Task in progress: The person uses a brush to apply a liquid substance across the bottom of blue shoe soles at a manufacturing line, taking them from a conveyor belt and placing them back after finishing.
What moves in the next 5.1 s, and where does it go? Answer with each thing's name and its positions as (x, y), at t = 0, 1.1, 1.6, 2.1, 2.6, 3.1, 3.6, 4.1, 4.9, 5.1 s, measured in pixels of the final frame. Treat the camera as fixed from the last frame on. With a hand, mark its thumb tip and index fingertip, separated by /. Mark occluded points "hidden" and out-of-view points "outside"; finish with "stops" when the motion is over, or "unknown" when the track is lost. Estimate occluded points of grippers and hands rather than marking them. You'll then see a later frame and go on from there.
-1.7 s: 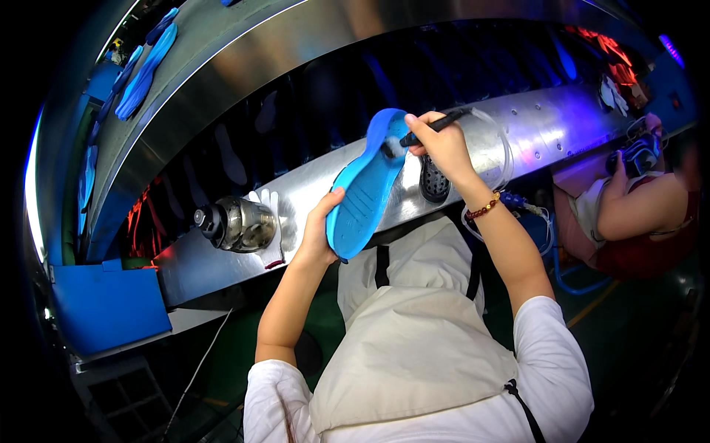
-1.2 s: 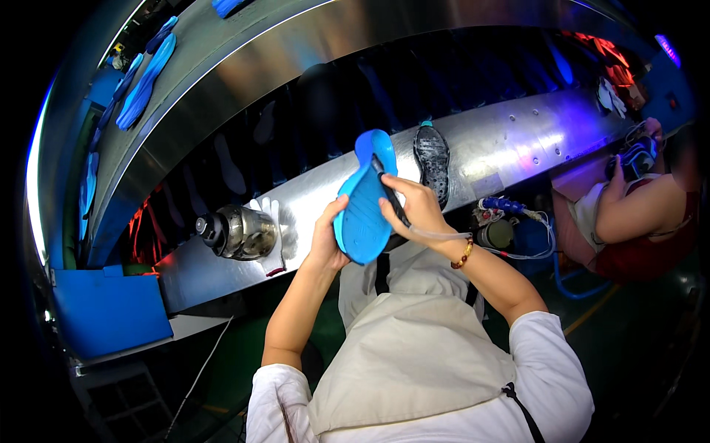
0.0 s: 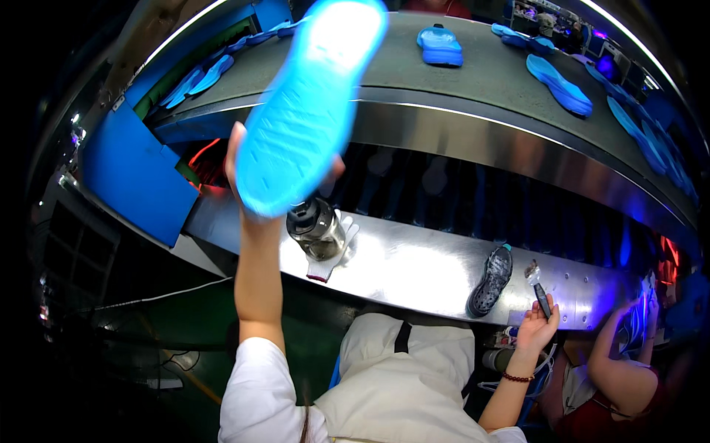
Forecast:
black-handled glue brush with tube: (539, 292) (516, 292) (524, 296) (504, 276) (473, 273) (509, 269) (498, 323) (491, 334) (483, 330) (498, 322)
blue shoe sole: (307, 109) (259, 59) (259, 59) hidden hidden hidden hidden hidden hidden hidden
blue shoe sole: hidden (307, 79) (371, 245) (462, 290) (456, 277) (459, 284) (443, 260) (427, 236) (484, 237) (498, 264)
left hand: (241, 128)/(296, 107) (275, 85)/(271, 79) (341, 249)/(384, 241) (426, 255)/(482, 275) (424, 252)/(458, 249) (420, 245)/(473, 255) (398, 235)/(470, 243) (373, 222)/(451, 213) (419, 247)/(454, 244) (444, 260)/(475, 255)
right hand: (559, 306)/(548, 295) (513, 294)/(515, 282) (516, 293)/(516, 283) (503, 275)/(500, 265) (464, 270)/(469, 258) (493, 279)/(493, 264) (481, 325)/(479, 313) (479, 339)/(478, 326) (480, 340)/(479, 322) (486, 342)/(484, 325)

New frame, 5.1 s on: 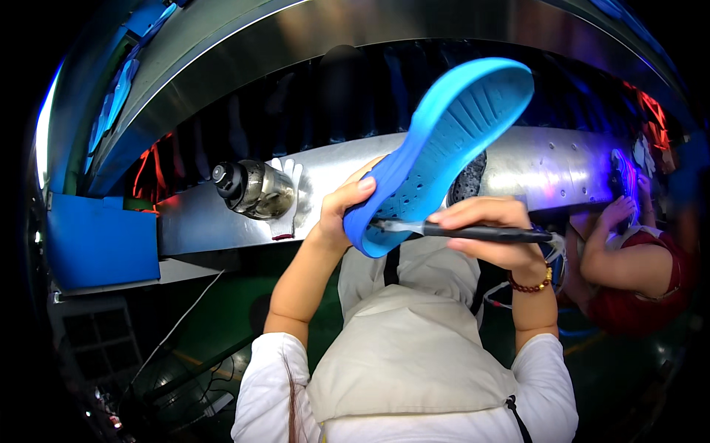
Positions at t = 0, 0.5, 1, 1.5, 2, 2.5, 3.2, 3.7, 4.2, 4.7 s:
black-handled glue brush with tube: (460, 231) (472, 261) (468, 228) (477, 244) (448, 195) (439, 213) (446, 227) (431, 255) (446, 248) (453, 255)
blue shoe sole: (436, 155) (425, 200) (401, 197) (368, 191) (400, 194) (380, 184) (359, 135) (381, 126) (392, 125) (445, 185)
left hand: (357, 175)/(406, 153) (392, 192)/(419, 185) (338, 181)/(374, 183) (304, 163)/(346, 162) (355, 162)/(410, 157) (323, 156)/(393, 141) (300, 148)/(360, 127) (328, 163)/(376, 140) (323, 152)/(371, 133) (394, 161)/(427, 173)
right hand: (453, 261)/(442, 240) (459, 266)/(445, 258) (465, 239)/(455, 226) (465, 254)/(459, 239) (431, 200)/(427, 190) (422, 232)/(418, 218) (449, 237)/(441, 218) (427, 260)/(424, 240) (439, 254)/(429, 236) (444, 267)/(432, 254)

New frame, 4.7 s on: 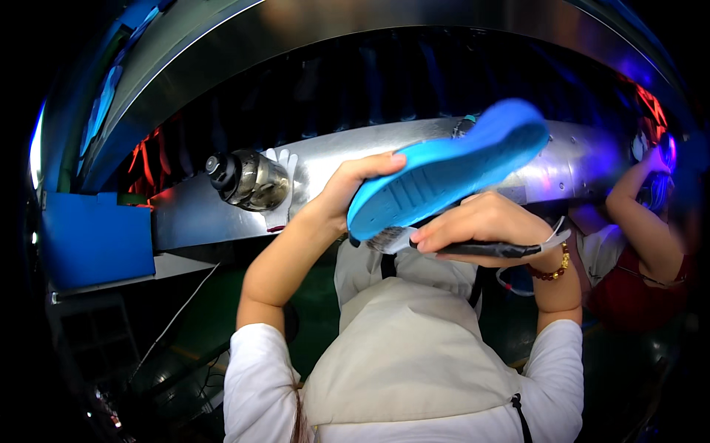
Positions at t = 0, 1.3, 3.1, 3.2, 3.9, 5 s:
black-handled glue brush with tube: (455, 246) (480, 169) (487, 187) (489, 187) (469, 179) (450, 225)
blue shoe sole: (447, 174) (419, 163) (104, 63) (104, 63) hidden hidden
blue shoe sole: hidden outside (178, 44) (186, 43) (406, 180) (399, 187)
left hand: (394, 149)/(427, 162) (373, 152)/(412, 157) (143, 104)/(147, 88) (152, 111)/(160, 92) (346, 163)/(415, 159) (337, 164)/(396, 148)
right hand: (446, 258)/(434, 245) (468, 169)/(461, 159) (499, 186)/(487, 177) (500, 186)/(488, 177) (459, 182)/(455, 168) (430, 236)/(418, 220)

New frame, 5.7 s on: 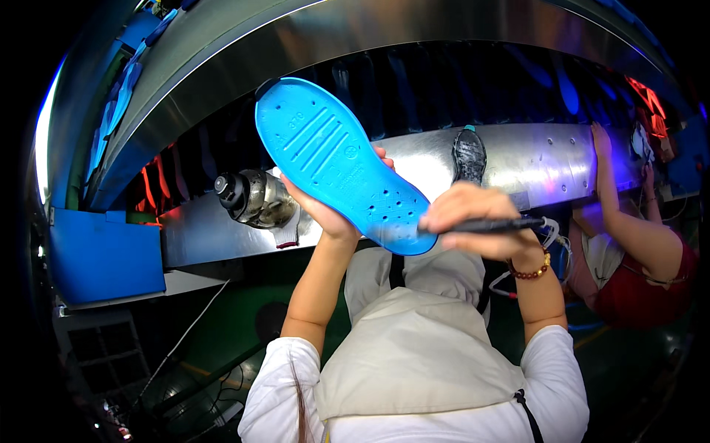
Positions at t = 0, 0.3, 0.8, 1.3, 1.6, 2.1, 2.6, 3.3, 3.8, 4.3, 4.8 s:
black-handled glue brush with tube: (460, 226) (466, 229) (450, 206) (454, 251) (467, 255) (484, 210) (488, 224) (440, 282) (457, 234) (447, 237) (454, 235)
blue shoe sole: (338, 168) (333, 157) (363, 122) (438, 185) (430, 216) (404, 209) (379, 201) (369, 191) (351, 180) (389, 145) (392, 141)
left hand: (277, 176)/(357, 134) (263, 171)/(347, 124) (305, 163)/(375, 131) (376, 187)/(413, 179) (394, 209)/(415, 212) (346, 195)/(376, 199) (291, 173)/(338, 171) (314, 171)/(376, 155) (286, 160)/(356, 133) (331, 179)/(387, 150) (336, 171)/(375, 149)
right hand: (443, 244)/(434, 227) (455, 249)/(444, 232) (448, 219)/(436, 203) (443, 269)/(430, 256) (460, 270)/(444, 263) (475, 232)/(462, 215) (478, 241)/(467, 226) (430, 282)/(424, 278) (445, 245)/(438, 231) (450, 244)/(442, 228) (450, 242)/(445, 226)

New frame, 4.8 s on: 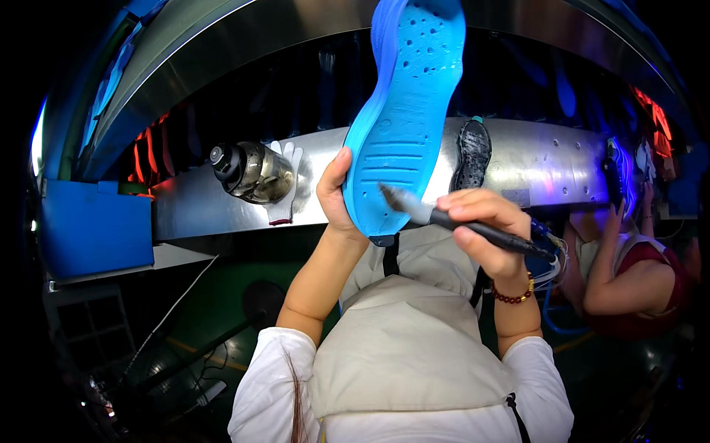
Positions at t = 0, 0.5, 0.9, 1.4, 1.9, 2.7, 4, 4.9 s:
black-handled glue brush with tube: (460, 225) (462, 270) (470, 249) (504, 219) (451, 189) (441, 148) (411, 192) (462, 162)
blue shoe sole: (403, 122) (438, 145) (449, 204) (425, 196) (440, 171) (420, 165) (392, 143) (404, 148)
left hand: (340, 147)/(383, 128) (369, 141)/(417, 140) (418, 182)/(431, 195) (385, 179)/(399, 184) (407, 165)/(424, 166) (400, 158)/(415, 161) (353, 139)/(395, 137) (363, 140)/(400, 139)
right hand: (455, 232)/(453, 215) (444, 283)/(434, 272) (464, 257)/(450, 251) (489, 232)/(479, 220) (420, 196)/(418, 192) (416, 143)/(421, 160) (430, 229)/(415, 212) (469, 155)/(455, 151)

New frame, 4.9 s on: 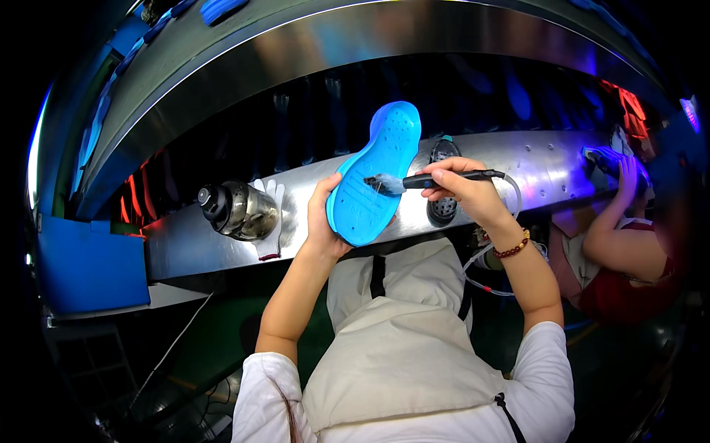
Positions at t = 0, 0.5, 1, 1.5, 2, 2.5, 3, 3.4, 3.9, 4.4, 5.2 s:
black-handled glue brush with tube: (430, 181) (452, 147) (407, 184) (435, 189) (454, 172) (417, 207) (475, 180) (513, 161) (501, 174) (489, 189) (498, 204)
blue shoe sole: (374, 175) (382, 180) (383, 192) (364, 181) (370, 184) (373, 188) (354, 192) (352, 207) (101, 107) stops
blue shoe sole: (223, 8) (223, 8) (223, 8) (223, 8) (223, 8) (223, 8) (223, 8) (223, 8) (223, 8) (193, 25) outside
left hand: (336, 172)/(371, 166) (344, 177)/(380, 170) (363, 184)/(388, 180) (324, 190)/(360, 179) (319, 202)/(361, 187) (329, 199)/(369, 190) (315, 198)/(351, 189) (309, 213)/(350, 202) (110, 113)/(129, 93) (205, 33)/(185, 35) outside
right hand: (436, 173)/(424, 171) (459, 135)/(448, 141) (396, 186)/(400, 167) (460, 173)/(435, 181) (483, 157)/(455, 161) (416, 204)/(410, 195) (512, 171)/(486, 171) (540, 172)/(521, 156) (525, 175)/(503, 166) (502, 189)/(493, 178) (510, 209)/(499, 196)

